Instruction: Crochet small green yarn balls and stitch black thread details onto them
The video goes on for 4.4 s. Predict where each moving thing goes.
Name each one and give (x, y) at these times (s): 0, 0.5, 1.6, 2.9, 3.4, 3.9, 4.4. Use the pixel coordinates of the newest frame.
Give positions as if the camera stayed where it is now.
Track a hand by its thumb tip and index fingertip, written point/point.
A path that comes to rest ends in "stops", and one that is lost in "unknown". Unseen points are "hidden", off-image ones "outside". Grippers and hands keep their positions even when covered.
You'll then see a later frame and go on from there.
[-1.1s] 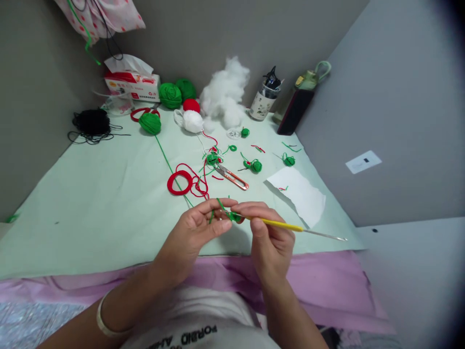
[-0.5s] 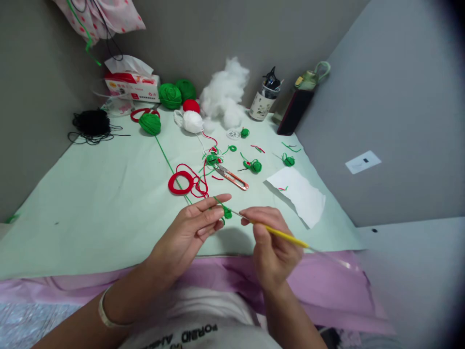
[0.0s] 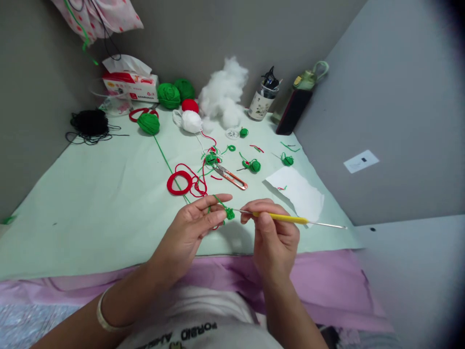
yellow-handled crochet hook: (286, 218) (284, 223) (284, 246) (281, 215) (279, 213) (280, 263) (287, 212)
small green crochet piece: (230, 213) (234, 216) (237, 221) (235, 217) (236, 216) (236, 216) (236, 223)
left hand: (230, 210)/(232, 197) (236, 217)/(236, 200) (238, 220)/(228, 186) (233, 218)/(216, 181) (232, 217)/(220, 184) (235, 219)/(225, 188) (231, 219)/(227, 192)
right hand: (260, 213)/(251, 211) (254, 214)/(244, 211) (253, 227)/(242, 220) (254, 214)/(242, 212) (259, 211)/(251, 210) (253, 231)/(246, 221) (266, 211)/(252, 215)

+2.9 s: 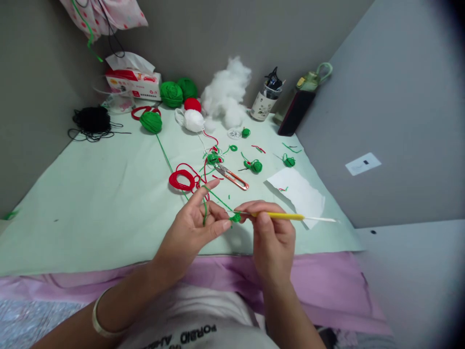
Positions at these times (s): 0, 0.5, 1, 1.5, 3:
yellow-handled crochet hook: (283, 216) (281, 214) (282, 263) (290, 213) (289, 220)
left hand: (235, 218)/(218, 181) (234, 217)/(222, 183) (237, 219)/(227, 188) (233, 219)/(229, 191) (230, 216)/(229, 194)
right hand: (256, 214)/(244, 212) (261, 211)/(253, 210) (254, 231)/(249, 221) (268, 212)/(254, 215) (264, 214)/(252, 214)

